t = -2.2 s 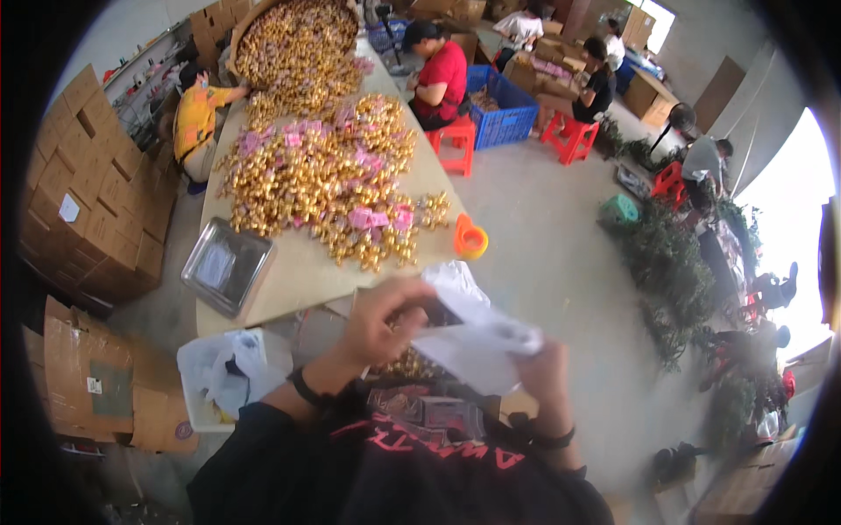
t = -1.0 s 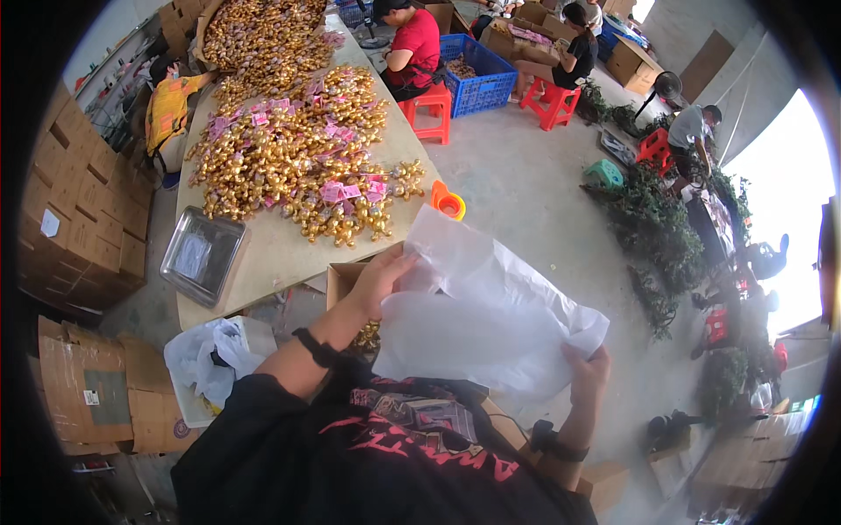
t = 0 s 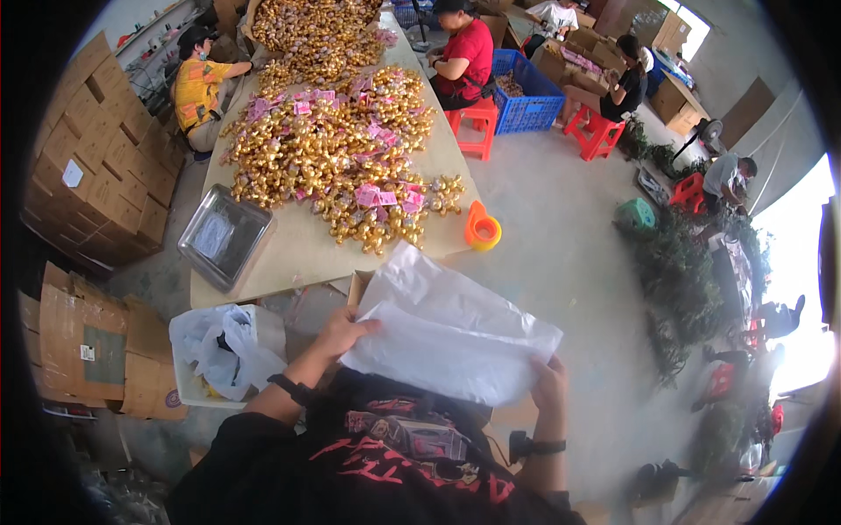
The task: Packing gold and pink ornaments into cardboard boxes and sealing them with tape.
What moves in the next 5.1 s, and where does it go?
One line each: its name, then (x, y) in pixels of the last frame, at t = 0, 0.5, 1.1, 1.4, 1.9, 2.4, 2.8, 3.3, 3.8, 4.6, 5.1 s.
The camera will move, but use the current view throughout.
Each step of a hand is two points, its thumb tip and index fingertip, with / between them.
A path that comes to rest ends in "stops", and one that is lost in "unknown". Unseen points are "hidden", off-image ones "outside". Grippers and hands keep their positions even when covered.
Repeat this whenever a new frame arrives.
white paper sheet: (449, 328) (408, 302) (369, 302) (377, 284) (408, 311) (407, 296) (405, 292) (409, 296) (401, 265) (405, 318) (369, 247)
brown cardboard box: (361, 291) (361, 291) (361, 291) (361, 291) (361, 291) (361, 291) (361, 291) (361, 291) (361, 291) (361, 291) (359, 230)
bunch of gold ornaments with pink tags: (374, 214) (374, 214) (374, 214) (374, 214) (374, 214) (374, 214) (374, 214) (374, 214) (376, 216) (386, 195) (412, 325)
left hand: (378, 324)/(378, 325) (351, 314)/(341, 316) (369, 342)/(358, 342) (405, 338)/(407, 329) (384, 345)/(386, 314) (396, 351)/(395, 313) (401, 348)/(404, 315) (399, 342)/(400, 317) (370, 197)/(361, 170) (372, 167)/(375, 163) (426, 289)/(430, 283)
right hand: (532, 358)/(533, 345) (419, 347)/(456, 322) (416, 358)/(448, 331) (419, 346)/(448, 331) (445, 346)/(459, 333) (445, 339)/(454, 337) (418, 339)/(449, 314) (403, 352)/(432, 322) (425, 328)/(442, 305) (428, 358)/(446, 349) (475, 340)/(474, 337)

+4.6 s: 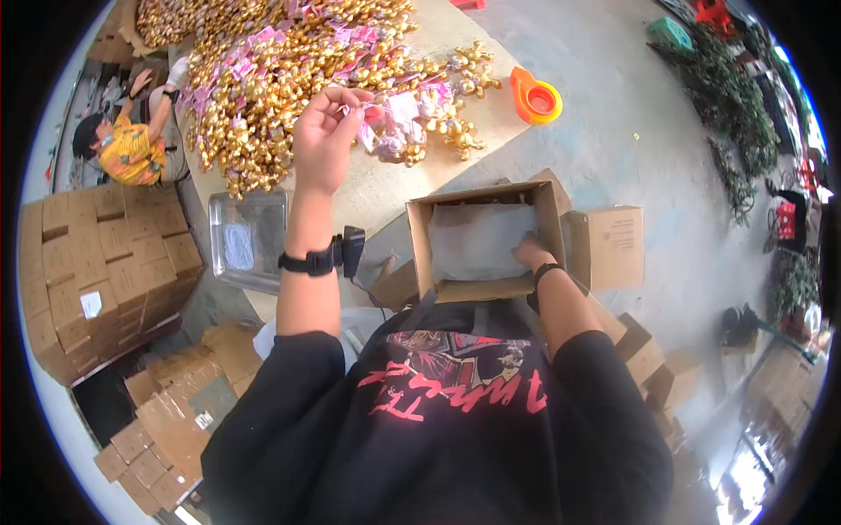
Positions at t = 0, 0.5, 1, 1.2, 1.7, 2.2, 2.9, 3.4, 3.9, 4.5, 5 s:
white paper sheet: (481, 241) (425, 242) (425, 242) (425, 242) (425, 242) hidden hidden hidden hidden hidden hidden
brown cardboard box: (486, 244) (461, 238) (488, 246) (482, 247) (479, 247) (488, 245) (497, 248) (498, 247) (494, 252) (475, 250) (496, 247)
bunch of gold ornaments with pink tags: (394, 127) (512, 288) (496, 235) (496, 235) (496, 235) hidden hidden hidden hidden hidden hidden
bunch of gold ornaments with pink tags: (452, 100) (452, 100) (452, 100) (441, 101) (425, 111) (480, 233) (494, 244) (494, 244) (494, 244) hidden hidden
bunch of gold ornaments with pink tags: hidden hidden hidden hidden hidden (224, 71) (238, 62) (242, 65) (173, 88) (488, 243) (488, 243)
left hand: (357, 108)/(357, 101) (523, 259)/(526, 252) (479, 165)/(471, 146) (444, 116)/(426, 97) (407, 100)/(399, 89) (464, 235)/(469, 218) (246, 76)/(227, 76) (235, 74)/(234, 70) (127, 106)/(119, 101) (408, 228)/(404, 208) (263, 116)/(249, 120)
right hand: (512, 253)/(525, 234) (565, 239)/(562, 235) (560, 245)/(566, 247) (556, 246)/(563, 248) (553, 244)/(559, 244) (558, 239)/(564, 243) (567, 254)/(572, 259) (570, 252)/(574, 255) (564, 247)/(569, 254) (559, 240)/(565, 244) (565, 243)/(573, 247)

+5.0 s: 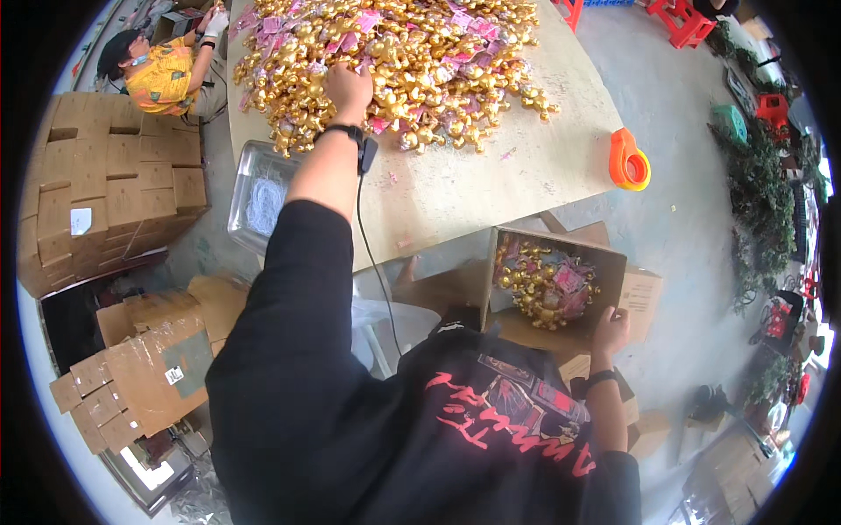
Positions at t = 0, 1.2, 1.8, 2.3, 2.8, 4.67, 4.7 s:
brown cardboard box: (553, 291) (550, 291) (570, 287) (549, 290) (549, 290) (543, 282) (541, 283)
bunch of gold ornaments with pink tags: (351, 55) (348, 38) (556, 315) (542, 280) (541, 283) (545, 268) (545, 268)
left hand: (365, 67)/(346, 65) (301, 34)/(307, 18) (529, 283)/(543, 261) (532, 294)/(527, 246) (527, 300)/(529, 266) (506, 286)/(491, 248) (507, 287)/(491, 248)
right hand: (612, 307)/(616, 313) (610, 305)/(613, 310) (606, 302)/(611, 307) (543, 282)/(586, 277) (561, 275)/(575, 276) (558, 301)/(599, 290) (557, 300)/(596, 291)

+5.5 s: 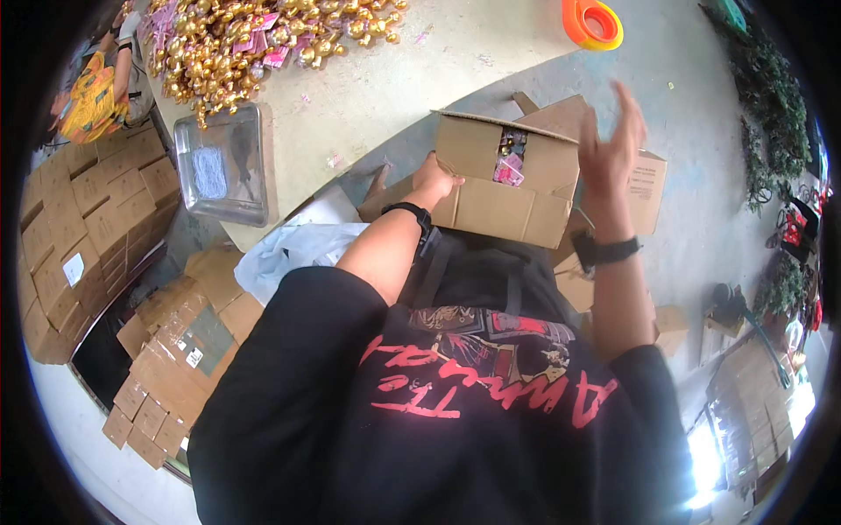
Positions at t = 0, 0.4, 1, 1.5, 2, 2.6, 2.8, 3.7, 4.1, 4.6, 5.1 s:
brown cardboard box: (506, 179) (512, 178) (505, 172) (505, 165) (503, 153) (505, 159) (505, 156) (505, 165) stops
orange tape dispenser: (593, 22) (593, 22) (593, 22) (593, 22) (593, 22) (574, 117) (524, 201) (532, 194) (534, 184) (524, 190) (518, 187)
left hand: (463, 180)/(440, 159) (463, 184)/(448, 162) (469, 185)/(502, 114) (469, 191)/(497, 121) (502, 169)/(494, 124) (504, 161)/(508, 125) (505, 158)/(509, 122) (508, 172)/(513, 188) (511, 163)/(520, 171) (503, 177)/(512, 174) (497, 175)/(506, 172)
right hand: (586, 112)/(620, 85) (509, 180)/(537, 147) (527, 193)/(546, 142) (534, 182)/(551, 124) (579, 64)/(620, 45) (579, 130)/(574, 127) (535, 214)/(539, 197) (531, 201)/(542, 197) (530, 190)/(545, 185) (525, 200)/(533, 189) (521, 199)/(527, 188)

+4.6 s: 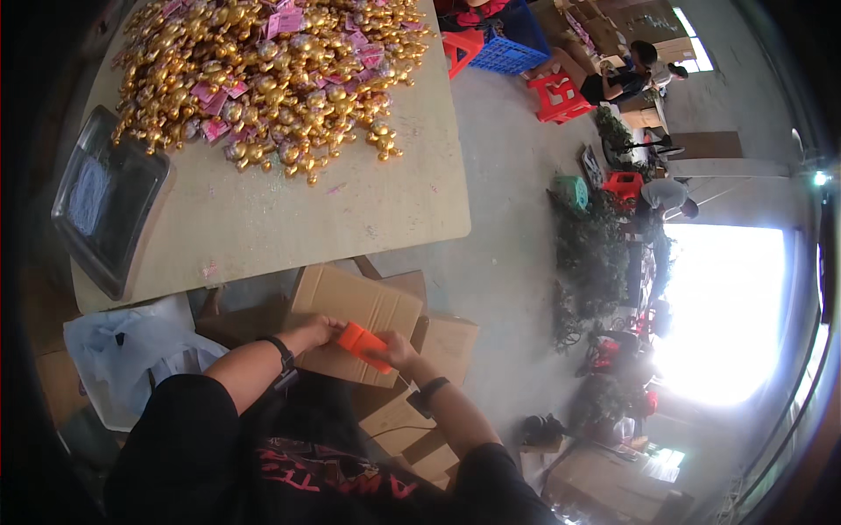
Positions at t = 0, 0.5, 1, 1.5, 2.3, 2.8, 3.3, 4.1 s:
left hand: (343, 331)/(351, 330) (339, 329)/(346, 327) (345, 333)/(353, 335) (350, 328)/(352, 334) (351, 328)/(353, 335) (339, 323)/(342, 323) (255, 285)/(254, 292) (295, 294)/(279, 297)
right hand: (366, 355)/(371, 346) (364, 354)/(367, 345) (367, 356)/(371, 348) (370, 357)/(373, 350) (374, 359)/(372, 349) (369, 361)/(378, 354) (358, 349)/(377, 341) (351, 338)/(371, 334)

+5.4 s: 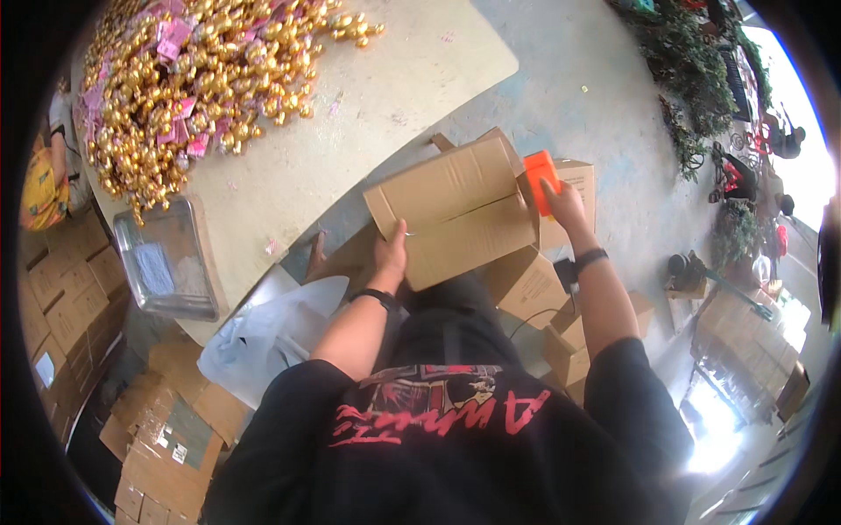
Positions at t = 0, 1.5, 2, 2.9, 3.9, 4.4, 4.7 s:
brown cardboard box: (453, 210) (491, 201) (481, 198) (474, 236) (488, 197) stops
orange tape dispenser: (541, 180) (492, 294) (568, 233) (504, 307) (438, 272) (466, 290) (533, 295)
left hand: (405, 221)/(397, 222) (420, 220)/(404, 199) (406, 204)/(391, 187) (442, 230)/(428, 190) (464, 195)/(459, 193) (438, 259)/(440, 265) (394, 240)/(394, 244)
right hand: (537, 188)/(546, 194) (487, 273)/(494, 287) (564, 230)/(570, 241) (514, 288)/(506, 293) (431, 275)/(447, 266) (475, 292)/(482, 293) (532, 297)/(545, 298)

